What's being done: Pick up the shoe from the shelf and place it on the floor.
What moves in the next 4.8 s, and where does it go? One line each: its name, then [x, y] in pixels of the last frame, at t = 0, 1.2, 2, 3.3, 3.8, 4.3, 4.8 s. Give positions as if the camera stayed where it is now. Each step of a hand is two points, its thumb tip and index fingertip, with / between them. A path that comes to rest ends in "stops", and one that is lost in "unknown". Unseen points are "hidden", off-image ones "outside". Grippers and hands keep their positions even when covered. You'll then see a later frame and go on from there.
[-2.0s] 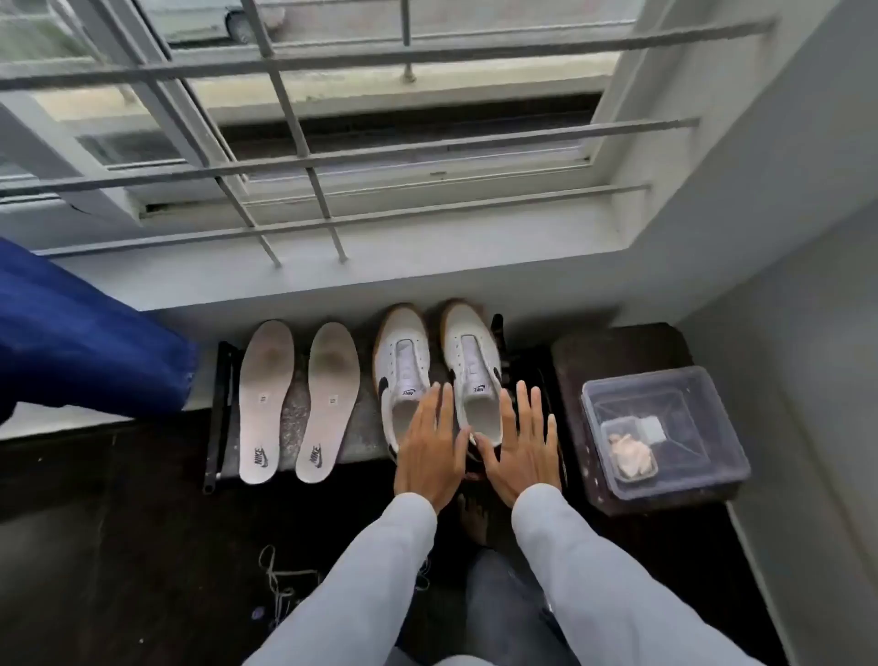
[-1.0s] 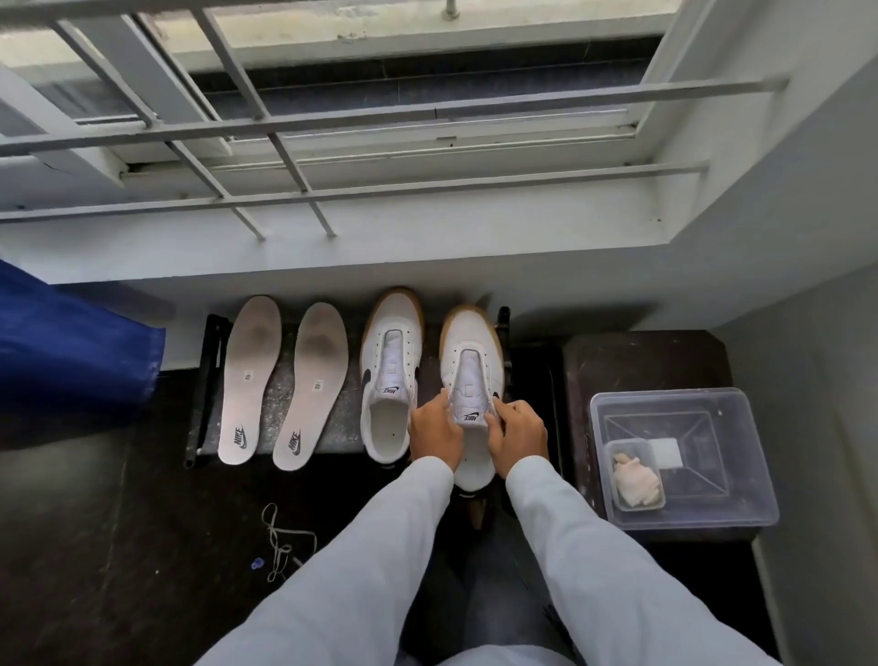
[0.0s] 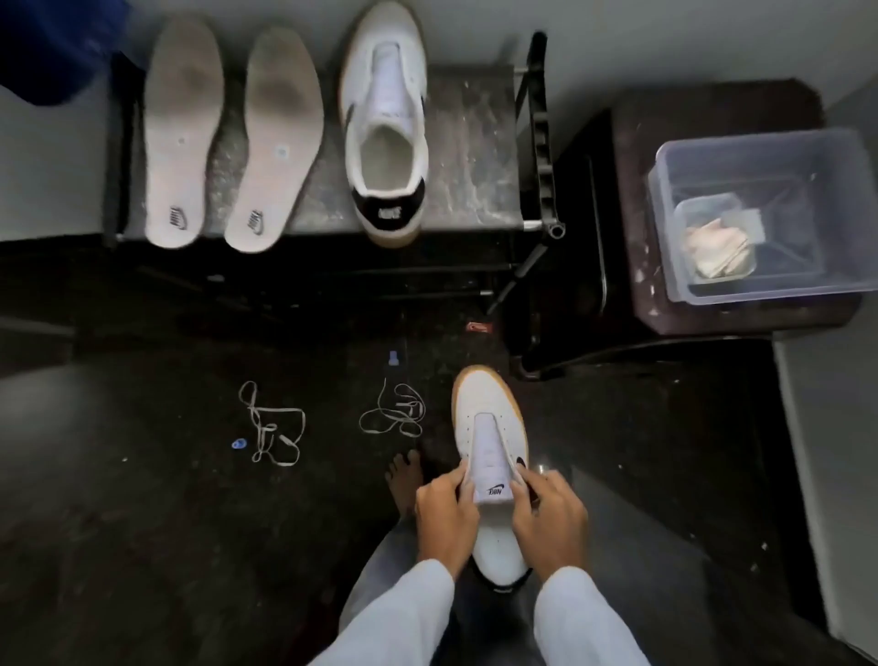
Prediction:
white Nike sneaker: [491, 474] [493, 402] [492, 389] stops
white Nike sneaker: [386, 121] [386, 121] [386, 121] [397, 126] [403, 170] [444, 415] [452, 420]
left hand: [467, 486]/[473, 465] [485, 417]/[488, 406] [474, 417]/[457, 390] [365, 104]/[343, 129] [353, 163]/[332, 194] [427, 442]/[417, 410] [440, 424]/[441, 423]
right hand: [519, 486]/[515, 473] [511, 419]/[508, 408] [483, 421]/[497, 389] [395, 118]/[432, 108] [419, 165]/[435, 195] [476, 444]/[471, 415] [473, 432]/[473, 422]

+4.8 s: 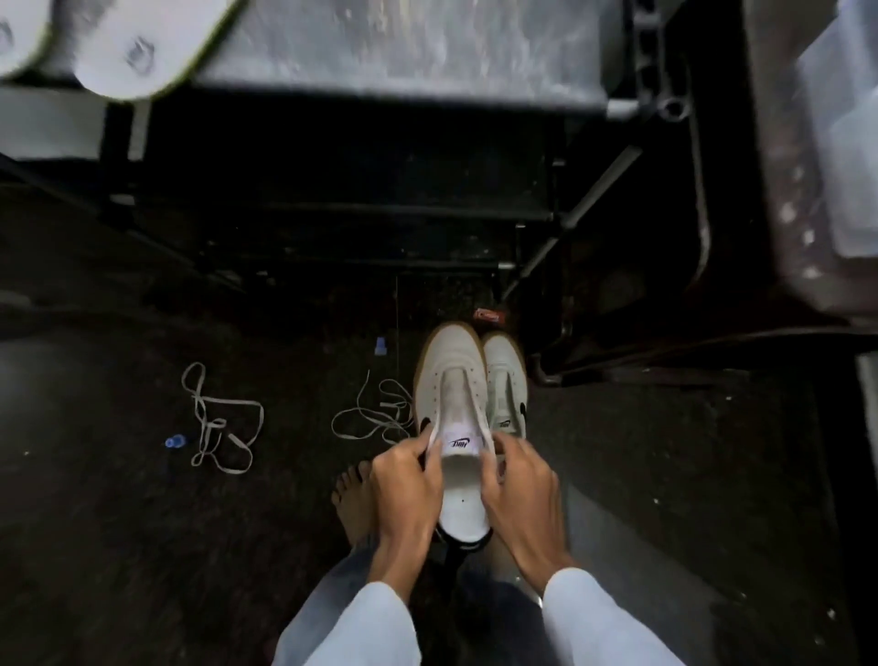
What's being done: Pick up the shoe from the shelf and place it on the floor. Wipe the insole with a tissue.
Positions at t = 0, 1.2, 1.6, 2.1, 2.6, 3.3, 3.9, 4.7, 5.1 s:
white Nike sneaker: [456, 428] [452, 402] stops
pale pink tissue: outside outside outside outside outside outside outside [202, 260] outside
left hand: [438, 434]/[440, 432] [443, 422]/[443, 417] [458, 429]/[445, 400] [485, 450]/[467, 405] [765, 439]/[681, 333] outside outside [94, 255]/[232, 257] outside
right hand: [487, 449]/[486, 434] [484, 428]/[479, 423] [471, 431]/[486, 398] [484, 472]/[518, 407] [760, 385]/[838, 325] outside outside [183, 299]/[247, 188] outside

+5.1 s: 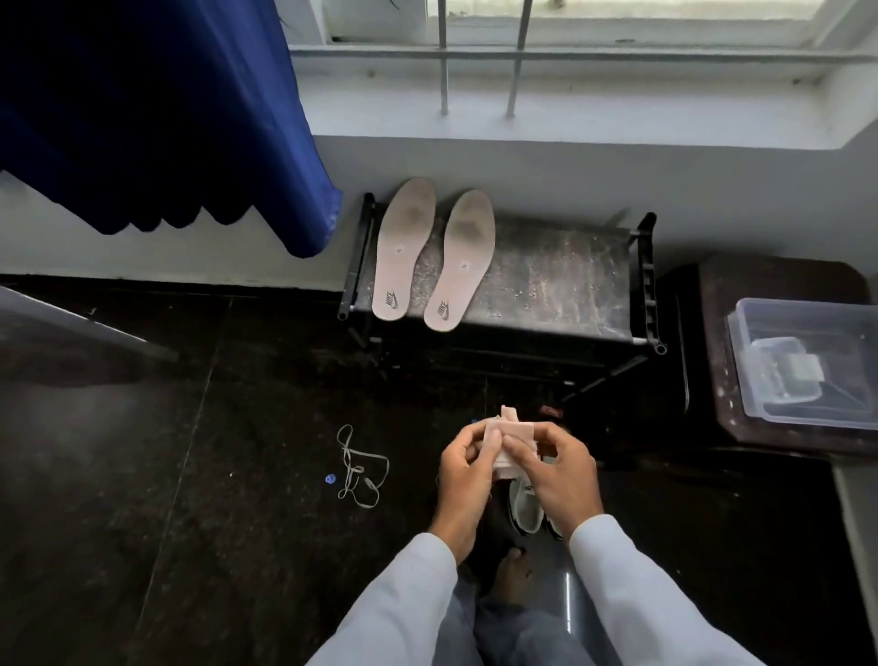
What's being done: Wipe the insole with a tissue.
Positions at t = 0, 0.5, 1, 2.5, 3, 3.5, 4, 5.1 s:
pale pink tissue: [512, 439] [516, 384] [491, 320] [466, 230] [495, 197] [467, 233] [511, 200] [483, 213]
pink Nike insole: [462, 261] [462, 261] [462, 263] [437, 221] [450, 204] [454, 207] [451, 250] [450, 244]
left hand: [498, 432]/[509, 425] [426, 348]/[429, 345] [434, 321]/[440, 330] [396, 254]/[405, 225] [399, 250]/[404, 225] [451, 202]/[460, 200] [438, 248]/[448, 241] [439, 249]/[448, 235]
right hand: [505, 440]/[510, 433] [517, 382]/[522, 377] [490, 316]/[494, 312] [463, 223]/[462, 216] [494, 183]/[492, 192] [469, 224]/[469, 218] [507, 184]/[512, 193] [485, 201]/[476, 202]

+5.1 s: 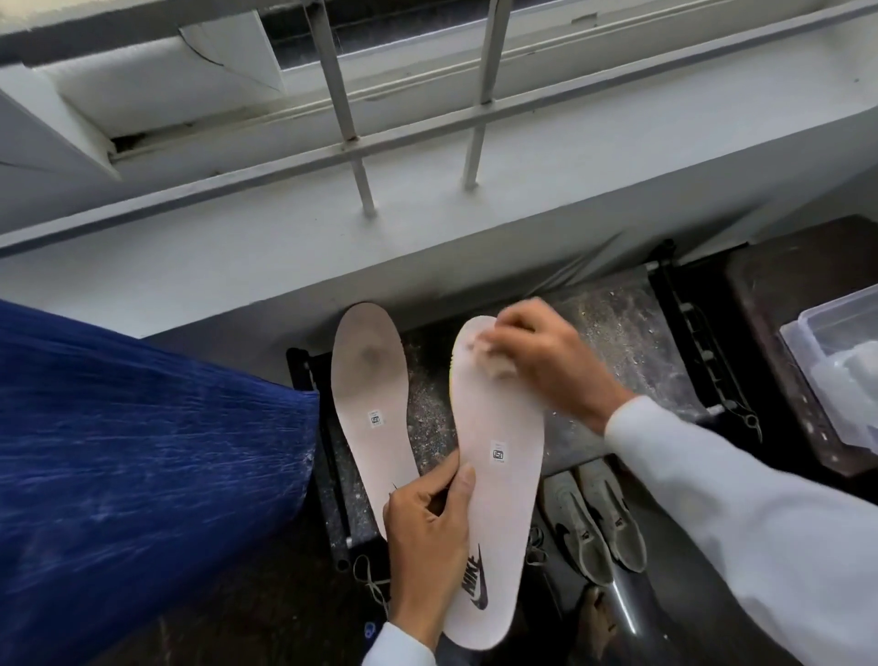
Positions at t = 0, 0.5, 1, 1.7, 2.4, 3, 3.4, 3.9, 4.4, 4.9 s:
pale pink tissue: [494, 357] [467, 432] [478, 404] [531, 522] [517, 520] [477, 508] [366, 508] [328, 412] [352, 332] [334, 431]
pink Nike insole: [495, 470] [490, 463] [474, 411] [463, 405] stops
pink Nike insole: [375, 416] [375, 416] [375, 416] [375, 416] [375, 420] [378, 425] [366, 446] [351, 473] [360, 498] [344, 500]
left hand: [470, 466]/[476, 440] [464, 452]/[470, 430] [457, 414]/[447, 399] [447, 416]/[447, 409] [371, 447]/[347, 438] [352, 457]/[354, 447] [329, 485]/[322, 455] [320, 498]/[308, 465] [323, 514]/[308, 480] [311, 520]/[295, 487]
right hand: [495, 345]/[476, 342] [485, 420]/[470, 410] [475, 398]/[476, 380] [525, 514]/[520, 500] [518, 507]/[509, 499] [470, 494]/[465, 486] [381, 495]/[356, 482] [348, 389]/[333, 380] [336, 326]/[351, 324] [347, 418]/[328, 406]

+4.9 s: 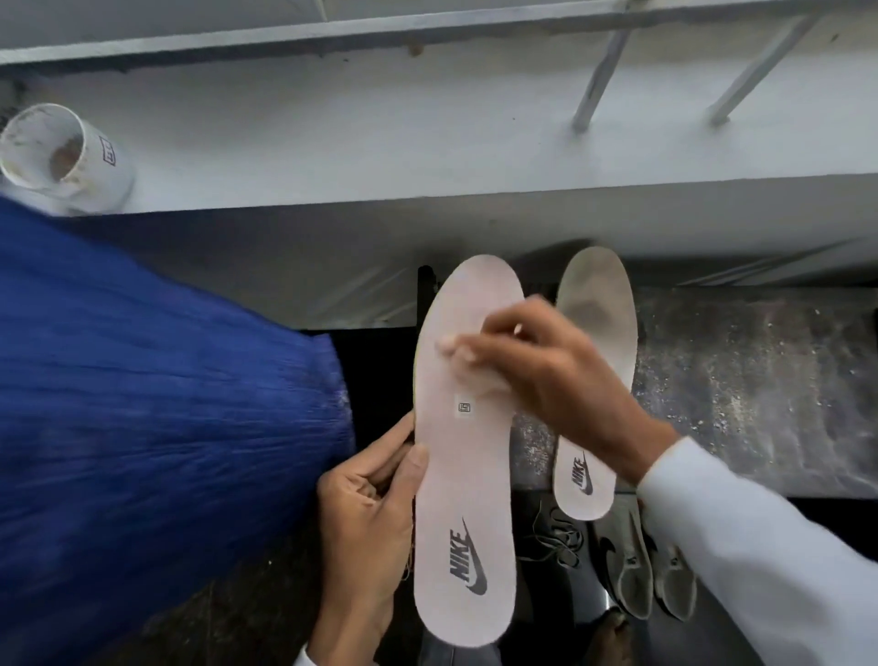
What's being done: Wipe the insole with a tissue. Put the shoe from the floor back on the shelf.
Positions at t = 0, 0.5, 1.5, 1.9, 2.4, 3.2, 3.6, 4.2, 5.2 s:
pale pink tissue: [469, 363] [462, 396] [622, 609] [665, 628] outside outside outside outside outside
pink Nike insole: [465, 439] [470, 387] [487, 375] [505, 374] stops
left hand: [427, 448]/[426, 407] [433, 417]/[424, 379] [458, 408]/[448, 380] [473, 431]/[447, 402] outside outside outside outside [634, 579]/[621, 564]
right hand: [487, 353]/[470, 334] [469, 388]/[460, 371] [633, 606]/[625, 600] [697, 642]/[687, 631] outside outside outside outside [659, 582]/[653, 563]

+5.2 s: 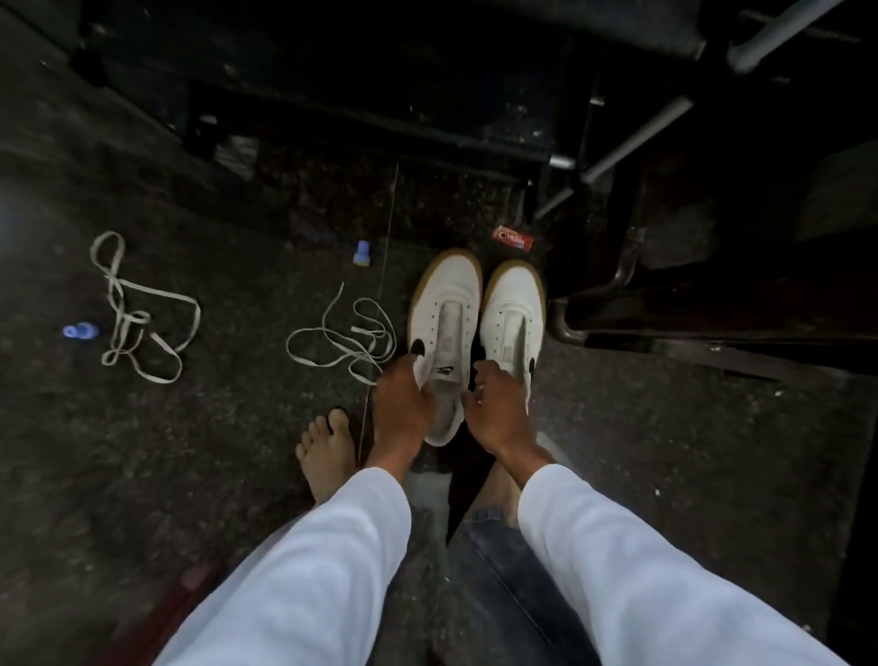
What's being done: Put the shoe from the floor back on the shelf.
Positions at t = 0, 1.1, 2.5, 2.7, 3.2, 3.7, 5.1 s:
white Nike sneaker: [513, 334] [513, 334] [513, 334] [513, 334] [513, 334] [513, 334] [485, 508]
white Nike sneaker: [444, 343] [392, 456] hidden hidden hidden hidden hidden
left hand: [430, 382]/[422, 365] [326, 531]/[318, 481] unknown
right hand: [467, 391]/[471, 369] [442, 519]/[434, 499] unknown

